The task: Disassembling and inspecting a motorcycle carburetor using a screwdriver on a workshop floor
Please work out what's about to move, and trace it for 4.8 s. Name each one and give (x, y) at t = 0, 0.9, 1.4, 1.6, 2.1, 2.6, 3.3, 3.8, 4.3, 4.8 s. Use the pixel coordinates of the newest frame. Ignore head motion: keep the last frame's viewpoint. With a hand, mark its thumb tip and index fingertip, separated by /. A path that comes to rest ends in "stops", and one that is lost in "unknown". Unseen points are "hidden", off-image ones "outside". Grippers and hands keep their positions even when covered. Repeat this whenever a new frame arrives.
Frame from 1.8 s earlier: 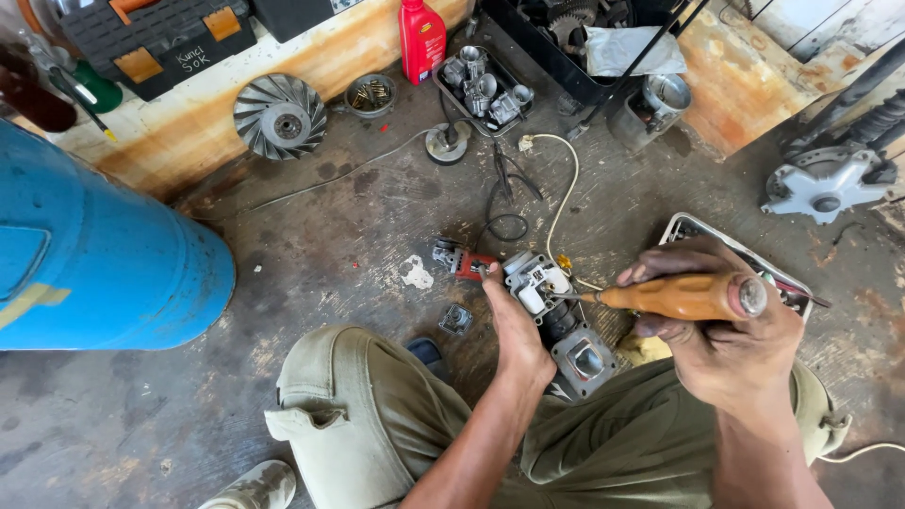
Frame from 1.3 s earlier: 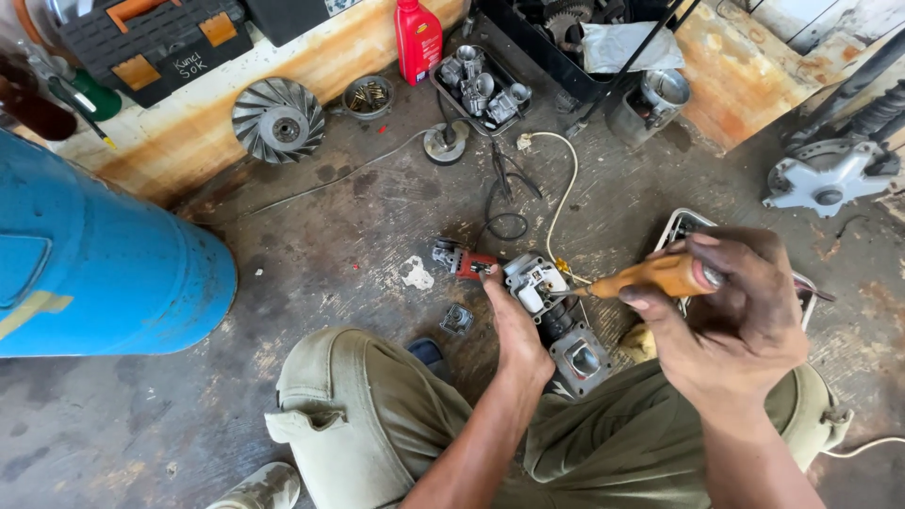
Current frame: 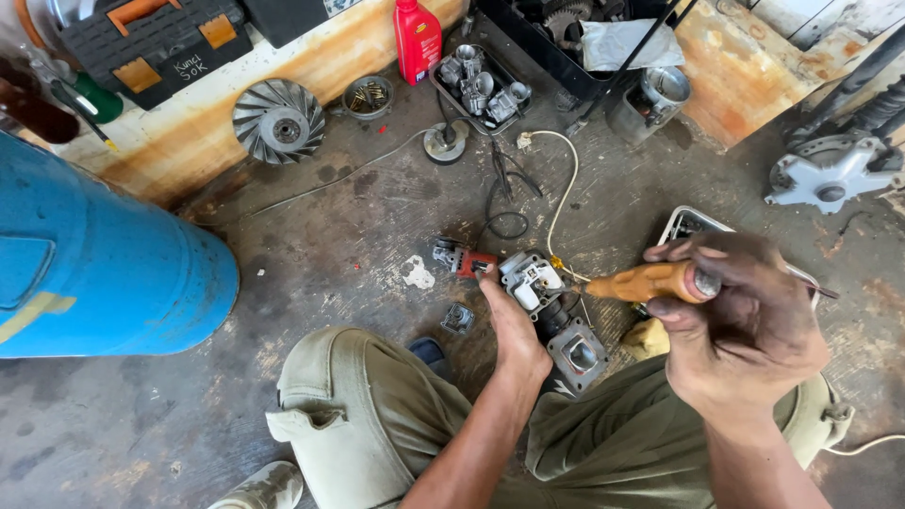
right hand: (662, 299)/(707, 259) (673, 286)/(701, 234) (658, 300)/(694, 261) (692, 295)/(716, 232) (696, 283)/(722, 237) (694, 285)/(714, 245) (657, 286)/(704, 224) (678, 289)/(720, 226) (691, 283)/(727, 237) (686, 282)/(721, 236)

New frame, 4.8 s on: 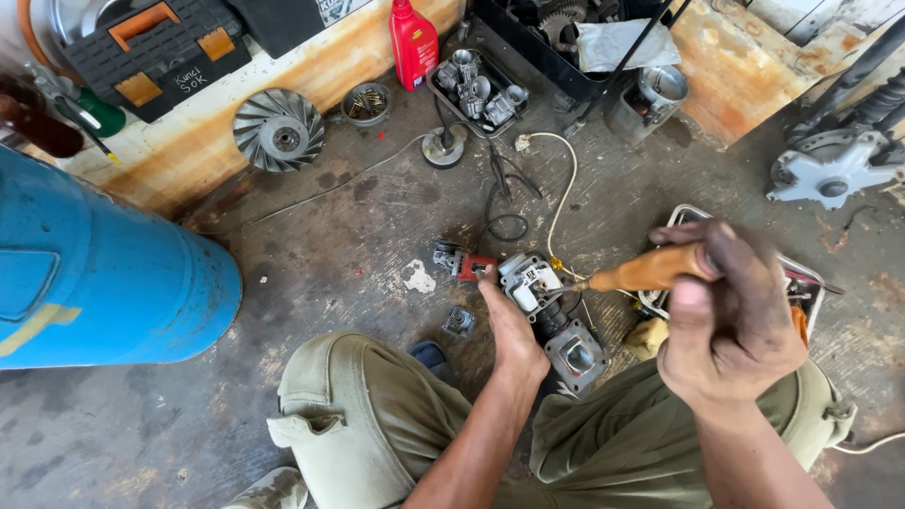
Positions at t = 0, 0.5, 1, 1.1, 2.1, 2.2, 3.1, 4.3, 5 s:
orange-handled screwdriver: (629, 276) (631, 280) (629, 280) (629, 277) (631, 281) (634, 280) (654, 280) (593, 277) (635, 288)
small brass carburetor jet: hidden hidden hidden hidden hidden hidden hidden (542, 285) (583, 288)
left hand: (482, 281)/(501, 262) (484, 281)/(501, 262) (482, 282)/(499, 263) (482, 284)/(495, 264) (482, 281)/(500, 264) (483, 279)/(505, 266) (480, 282)/(492, 266) (473, 250)/(467, 279) (469, 251)/(514, 256)
right hand: (681, 282)/(714, 236) (671, 290)/(715, 232) (659, 292)/(708, 239) (686, 288)/(721, 235) (670, 292)/(707, 248) (683, 292)/(724, 229) (725, 306)/(740, 268) (554, 298)/(555, 285) (601, 299)/(596, 285)

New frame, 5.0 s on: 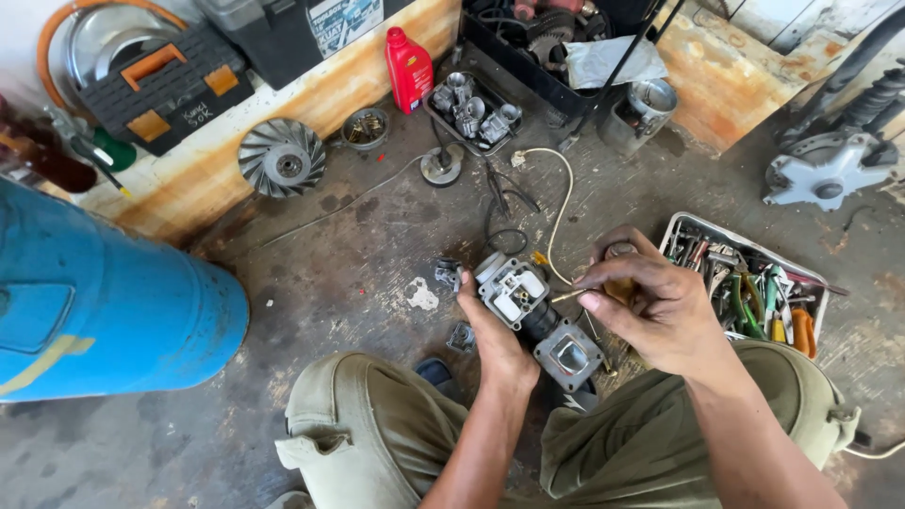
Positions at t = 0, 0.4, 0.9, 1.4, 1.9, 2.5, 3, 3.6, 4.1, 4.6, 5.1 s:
orange-handled screwdriver: (618, 293) (623, 292) (627, 297) (627, 298) (633, 299) (650, 355) (626, 340) (631, 344) (637, 350) stops
small brass carburetor jet: (568, 296) (572, 302) (577, 307) (577, 308) (585, 307) (599, 291) (589, 267) (597, 264) (591, 273) stops
left hand: (461, 263)/(506, 266) (461, 262)/(510, 268) (456, 260)/(512, 267) (453, 264)/(506, 267) (457, 267)/(508, 268) (455, 264)/(506, 266) (456, 283)/(498, 265) (446, 286)/(488, 266) (437, 288)/(478, 263) stops
right hand: (586, 305)/(580, 291) (592, 310)/(586, 298) (598, 309)/(587, 301) (597, 314)/(587, 306) (602, 308)/(590, 298) (616, 288)/(612, 285) (608, 270)/(618, 267) (606, 267)/(600, 246) (594, 289)/(596, 266) (593, 299)/(596, 268) (590, 302)/(595, 273)

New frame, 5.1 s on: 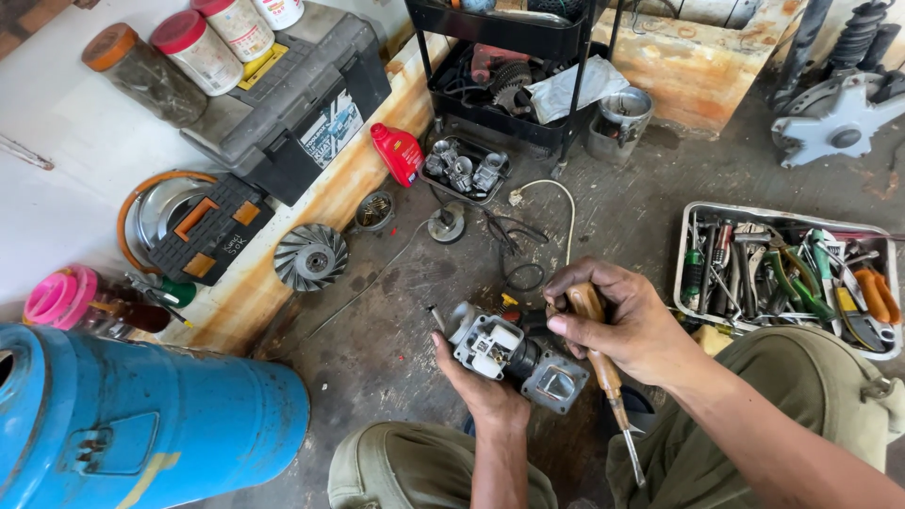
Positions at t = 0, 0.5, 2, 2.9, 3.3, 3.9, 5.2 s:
metal carburetor with white floats and intake flange: (513, 356) (508, 340) (495, 338) (485, 333) (490, 336) (488, 339) (497, 340)
orange-handled screwdriver: (604, 368) (609, 365) (602, 335) (603, 329) (579, 328) (554, 358) hidden
small brass carburetor jet: (552, 307) (552, 300) (545, 296) (545, 293) (525, 318) (496, 343) (498, 343)
left hand: (434, 340)/(467, 309) (459, 329)/(455, 295) (424, 333)/(445, 302) (406, 333)/(426, 308) (411, 337)/(439, 310) (415, 327)/(461, 307) (434, 336)/(478, 310)
right hand: (555, 329)/(551, 301) (556, 317)/(550, 301) (555, 304)/(551, 293) (556, 295)/(553, 284) (542, 326)/(533, 318) (514, 350)/(506, 340) (513, 347)/(506, 342)

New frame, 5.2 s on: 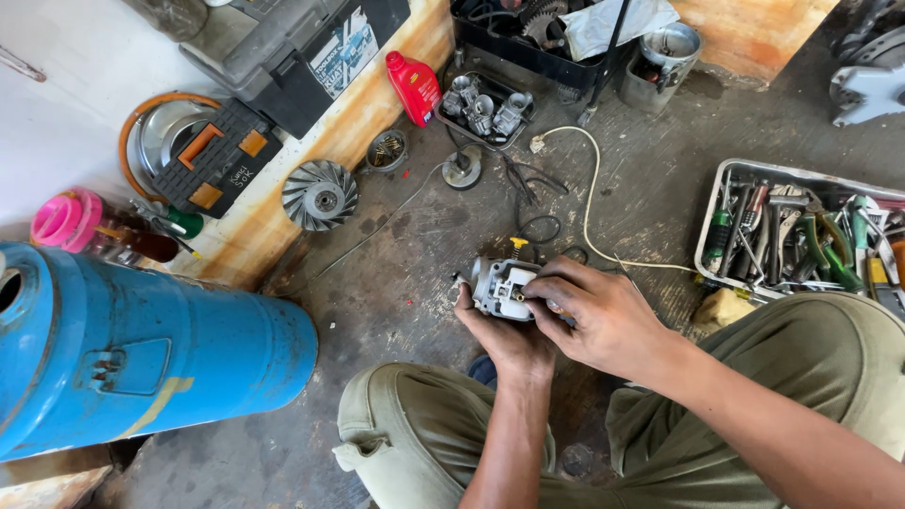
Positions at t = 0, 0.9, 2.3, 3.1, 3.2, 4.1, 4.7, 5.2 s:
metal carburetor with white floats and intake flange: (516, 293) (516, 291) (515, 291) (516, 291) (516, 291) (534, 292) (570, 309) (575, 306)
orange-handled screwdriver: hidden (563, 306) hidden hidden hidden (612, 273) (654, 250) (629, 251)
left hand: (451, 285)/(498, 261) (453, 289)/(488, 262) (455, 288)/(478, 263) (457, 287)/(485, 261) (455, 287)/(485, 261) (454, 278)/(487, 255) (492, 274)/(542, 262) (506, 274)/(545, 259)
right hand: (536, 301)/(529, 295) (537, 299)/(533, 291) (535, 299)/(539, 292) (535, 297)/(540, 293) (535, 296)/(539, 293) (591, 278)/(573, 233) (692, 225)/(707, 169) (630, 246)/(648, 199)

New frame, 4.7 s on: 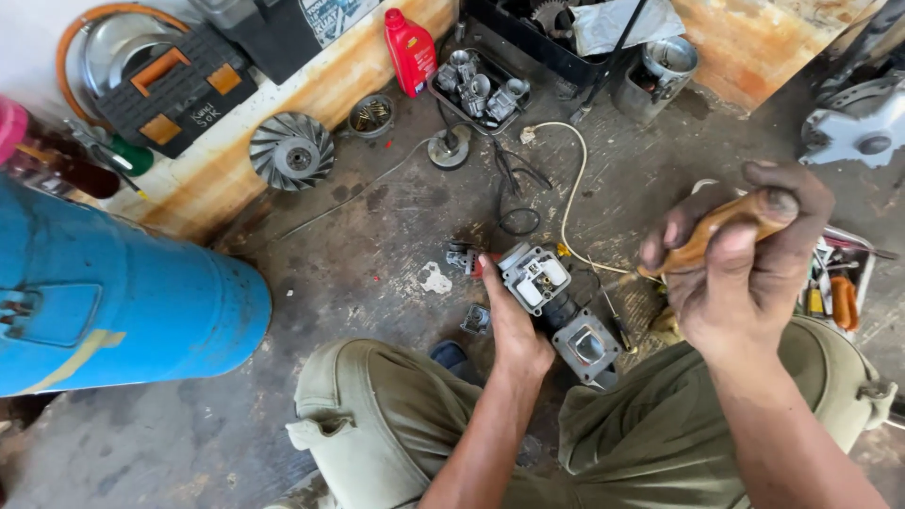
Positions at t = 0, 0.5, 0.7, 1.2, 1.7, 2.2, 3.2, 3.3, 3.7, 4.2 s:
orange-handled screwdriver: (687, 254) (653, 253) (654, 252) (641, 251) (626, 256) (626, 257) (607, 251) (608, 249) (597, 239) (609, 254)
right hand: (738, 233)/(759, 176) (655, 248)/(681, 201) (663, 249)/(693, 205) (642, 254)/(683, 212) (590, 280)/(669, 235) (579, 283)/(615, 222) (572, 280)/(585, 257) (580, 280)/(581, 228) (584, 276)/(573, 254) (567, 281)/(587, 265)

